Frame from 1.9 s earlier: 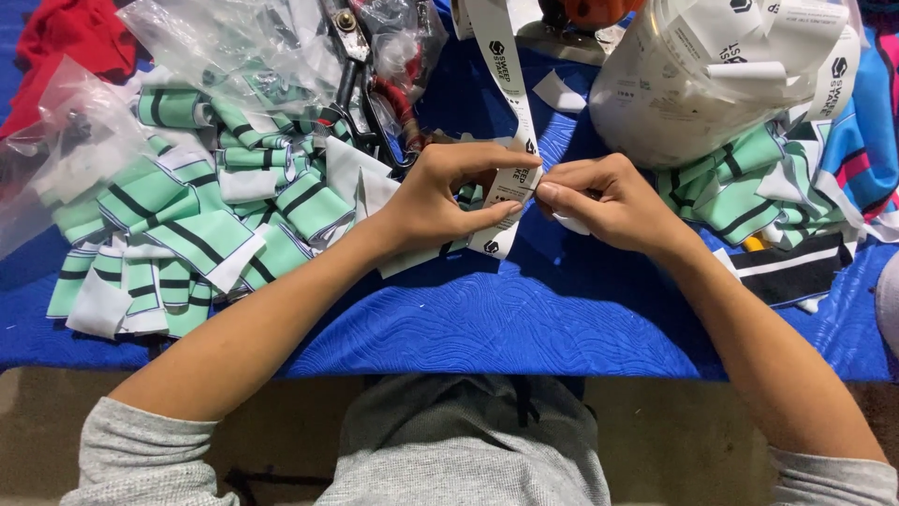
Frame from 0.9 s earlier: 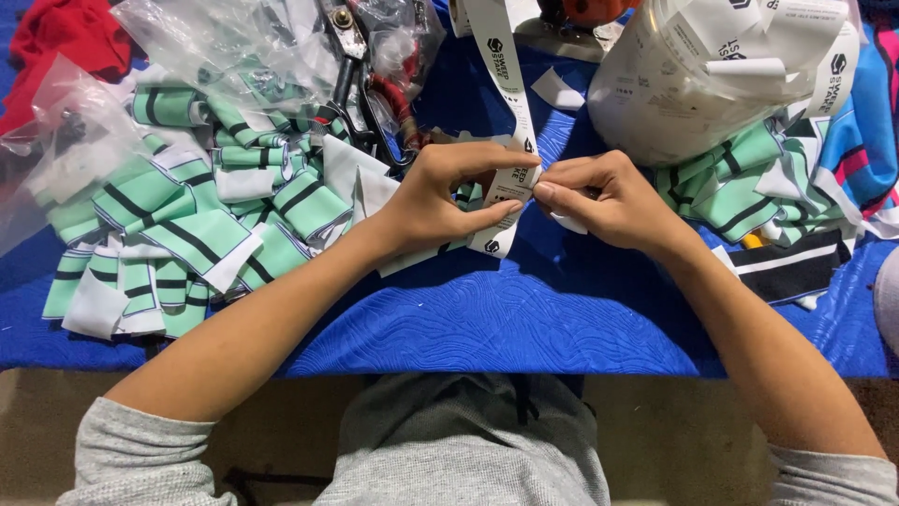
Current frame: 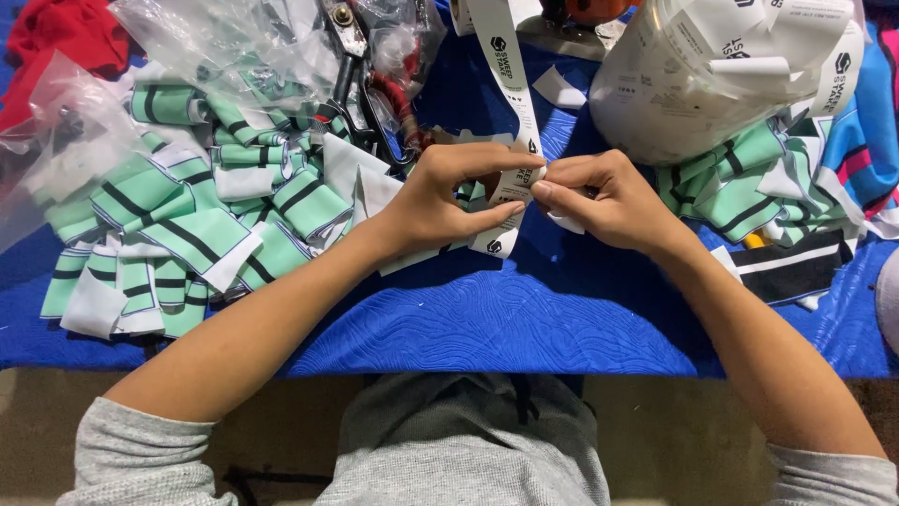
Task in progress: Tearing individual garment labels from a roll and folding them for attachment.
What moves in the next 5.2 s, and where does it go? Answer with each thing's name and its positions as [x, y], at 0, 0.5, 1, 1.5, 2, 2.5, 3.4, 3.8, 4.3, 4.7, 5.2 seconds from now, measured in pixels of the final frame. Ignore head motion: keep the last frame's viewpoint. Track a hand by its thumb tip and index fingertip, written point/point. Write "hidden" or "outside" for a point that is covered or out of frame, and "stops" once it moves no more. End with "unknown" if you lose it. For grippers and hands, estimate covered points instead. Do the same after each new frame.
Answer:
long white printed label ribbon: [514, 91] [515, 93] [516, 94] [517, 96] [517, 96] [518, 94] [519, 94] [518, 94] [517, 93] [472, 81] [475, 81]
thread snips wrapped in white cloth: [563, 214] [562, 213] [561, 213] [561, 215] [561, 213] [561, 213] [561, 213] [561, 213] [561, 214] [550, 188] [582, 178]
short white label piece: hidden hidden hidden hidden hidden hidden hidden hidden hidden [492, 190] [517, 156]
left hand: [523, 203]/[547, 157] [527, 203]/[551, 156] [526, 203]/[550, 153] [526, 205]/[550, 156] [526, 204]/[551, 154] [525, 205]/[550, 155] [526, 205]/[552, 154] [526, 205]/[549, 152] [524, 206]/[551, 152] [513, 162]/[512, 99] [520, 174]/[520, 114]
right hand: [530, 189]/[528, 215] [530, 186]/[539, 221] [526, 184]/[541, 222] [525, 184]/[545, 223] [527, 184]/[535, 220] [525, 183]/[538, 223] [527, 186]/[539, 225] [530, 184]/[543, 224] [530, 185]/[542, 224] [537, 163]/[531, 143] [529, 179]/[546, 167]

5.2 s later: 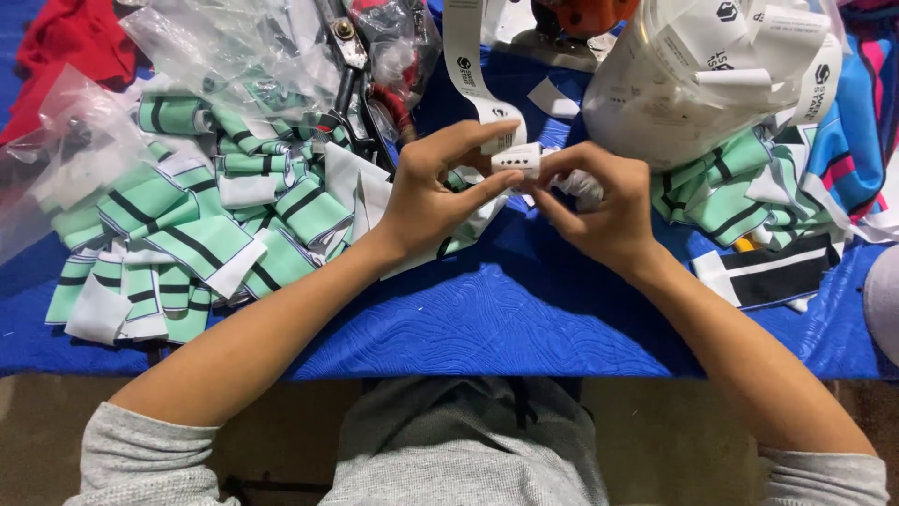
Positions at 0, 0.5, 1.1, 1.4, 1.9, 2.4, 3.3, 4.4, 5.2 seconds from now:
long white printed label ribbon: [473, 91] [502, 99] [499, 113] [490, 120] [476, 65] stops
short white label piece: [514, 163] [895, 17] [738, 19] [735, 17] [730, 12] [725, 9] [759, 28] [730, 19] [733, 38]
left hand: [517, 180]/[517, 122] [529, 208]/[540, 191] [528, 269]/[540, 267] [534, 270]/[541, 261] [585, 150]/[592, 104] [730, 38]/[680, 61] [752, 25]/[725, 34] [744, 72]/[648, 97] [752, 25]/[751, 2]
right hand: [526, 185]/[542, 174] outside [719, 42]/[761, 109] [710, 64]/[735, 62] [754, 11]/outside [725, 57]/[736, 38] unknown

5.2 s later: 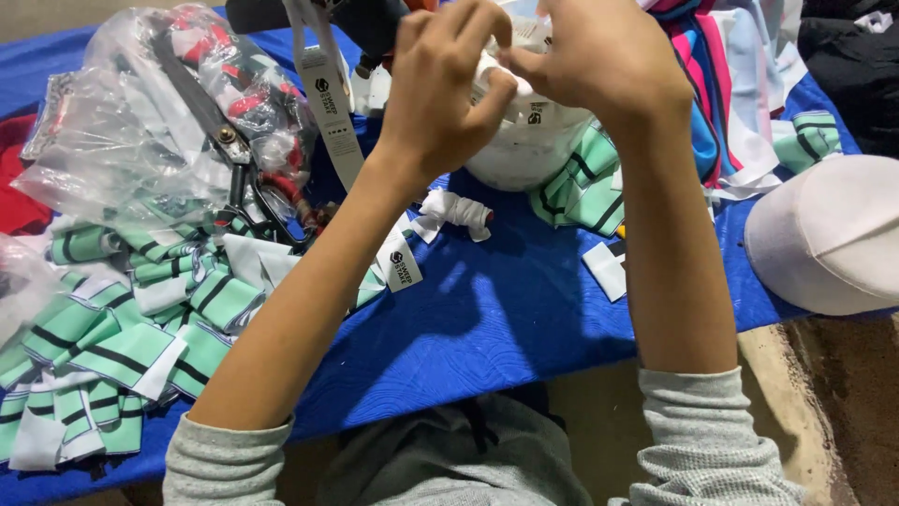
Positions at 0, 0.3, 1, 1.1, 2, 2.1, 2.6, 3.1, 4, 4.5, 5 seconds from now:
long white printed label ribbon: [341, 141] [341, 141] [354, 152] [354, 154] [348, 175] [355, 180] [359, 182] [376, 177] [367, 179] [396, 173] [371, 188]
thread snips wrapped in white cloth: [455, 211] [455, 211] [435, 194] [442, 200] [427, 222] [429, 214] [426, 224] [442, 197] [460, 195] [463, 184] [432, 203]
left hand: [506, 72]/[501, 54] [419, 77]/[412, 81] [381, 198]/[357, 163] [380, 193]/[350, 154] [344, 170]/[325, 152] [351, 176]/[331, 153] [351, 174]/[326, 148] [381, 201]/[348, 152] [391, 219]/[360, 194] [399, 235]/[402, 212] [386, 215]/[387, 185]

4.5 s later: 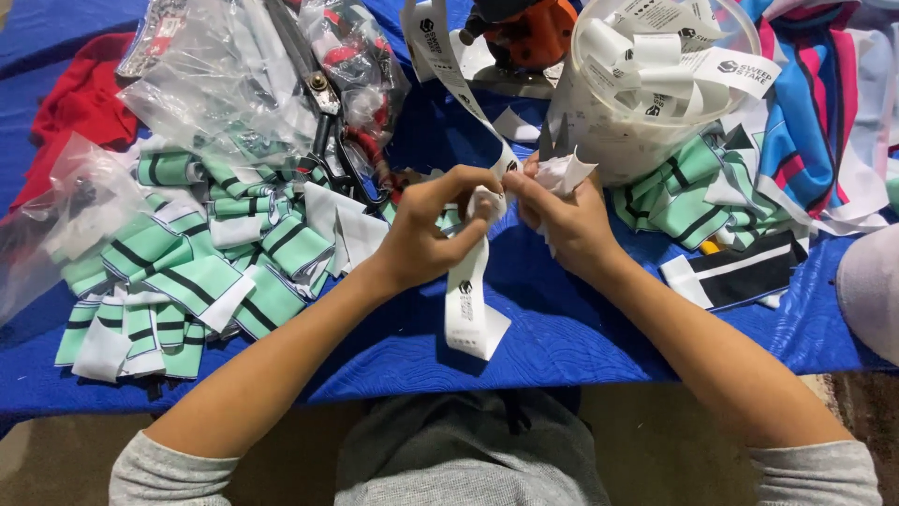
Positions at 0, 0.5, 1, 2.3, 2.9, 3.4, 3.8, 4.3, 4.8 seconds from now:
long white printed label ribbon: [499, 148] [470, 159] [468, 161] [488, 170] stops
thread snips wrapped in white cloth: [560, 170] [529, 184] [533, 212] [533, 222] [531, 222] stops
left hand: [489, 212]/[503, 188] [476, 189]/[488, 158] [477, 188]/[483, 139] [487, 207]/[495, 144] [488, 209]/[495, 146] [490, 210]/[498, 148] stops
right hand: [506, 173]/[518, 182] [523, 144]/[511, 201] [508, 184]/[490, 184] [506, 196]/[489, 196] [508, 196]/[490, 190] [506, 198]/[491, 197] stops

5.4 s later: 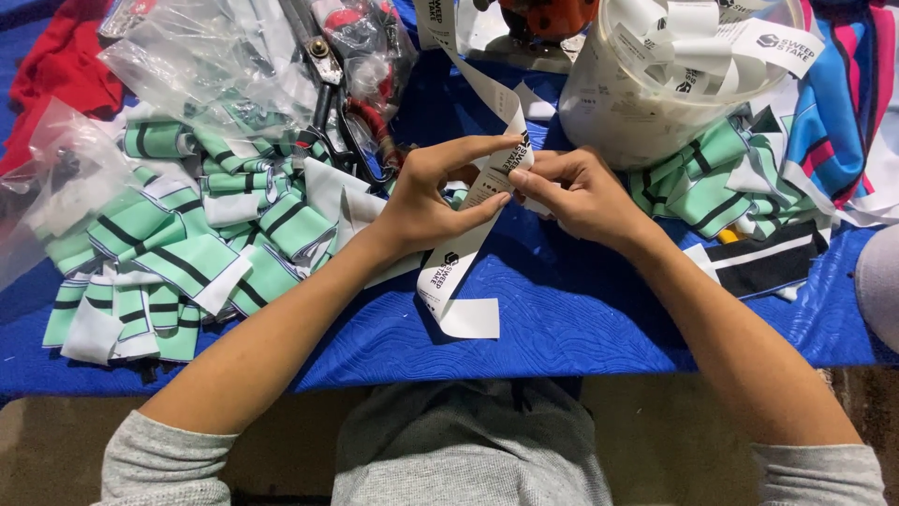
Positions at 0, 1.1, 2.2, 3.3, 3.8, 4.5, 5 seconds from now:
long white printed label ribbon: [507, 155] [510, 149] [473, 94] [447, 76] stops
thread snips wrapped in white cloth: [537, 205] [533, 203] [544, 173] [560, 181] stops
longer white label piece: hidden hidden [454, 241] [491, 206] [515, 167] [526, 159] [549, 152]
left hand: [506, 196]/[519, 131] [508, 196]/[521, 130] [500, 172]/[493, 100] [511, 176]/[498, 118] [518, 181]/[512, 148] [516, 192]/[510, 176] [516, 192]/[521, 191]
right hand: [511, 178]/[506, 197] [504, 175]/[510, 207] [514, 161]/[506, 143] [540, 143]/[556, 134] [522, 160]/[521, 161] [555, 124]/[538, 139] [591, 108]/[561, 132]

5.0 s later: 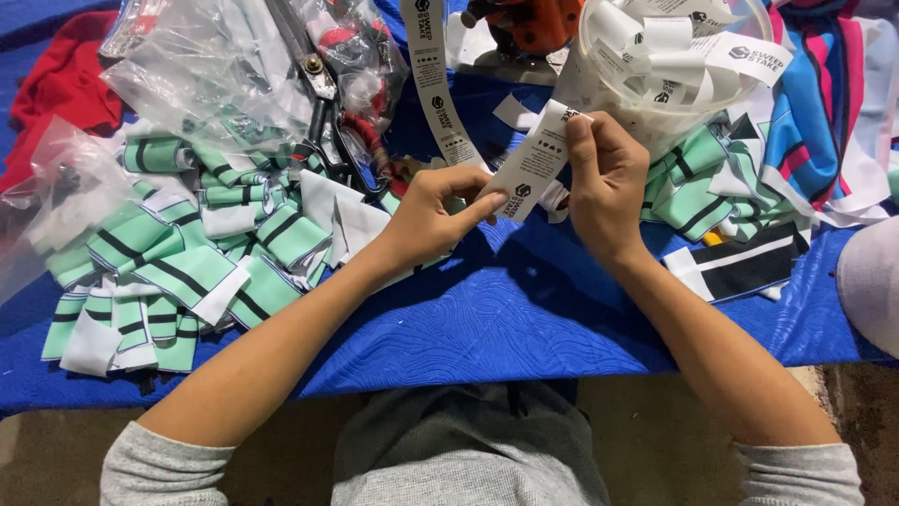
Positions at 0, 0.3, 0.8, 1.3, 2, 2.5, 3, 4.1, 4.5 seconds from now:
long white printed label ribbon: [435, 96] [435, 96] [435, 96] [435, 96] [435, 96] [435, 96] [437, 100] [465, 111] [427, 99]
thread snips wrapped in white cloth: [553, 198] [553, 198] [553, 198] [553, 198] [553, 198] [553, 198] [522, 168] [553, 208] [534, 174]
longer white label piece: [535, 162] [536, 161] [494, 188] [649, 109] [671, 17] [714, 5] hidden hidden hidden
left hand: [504, 200]/[509, 199] [501, 195]/[516, 207] [484, 165]/[509, 175] [501, 183]/[515, 161] [666, 60]/[645, 62] [714, 8]/[694, 9] [479, 200]/[466, 165] [499, 202]/[483, 172] [445, 155]/[442, 138]
right hand: [573, 119]/[546, 142] [567, 119]/[547, 140] [495, 180]/[504, 161] [625, 115]/[666, 102] [702, 81]/[710, 84] [729, 29]/[737, 56] [524, 190]/[530, 150] [502, 225]/[511, 229] [536, 156]/[496, 165]

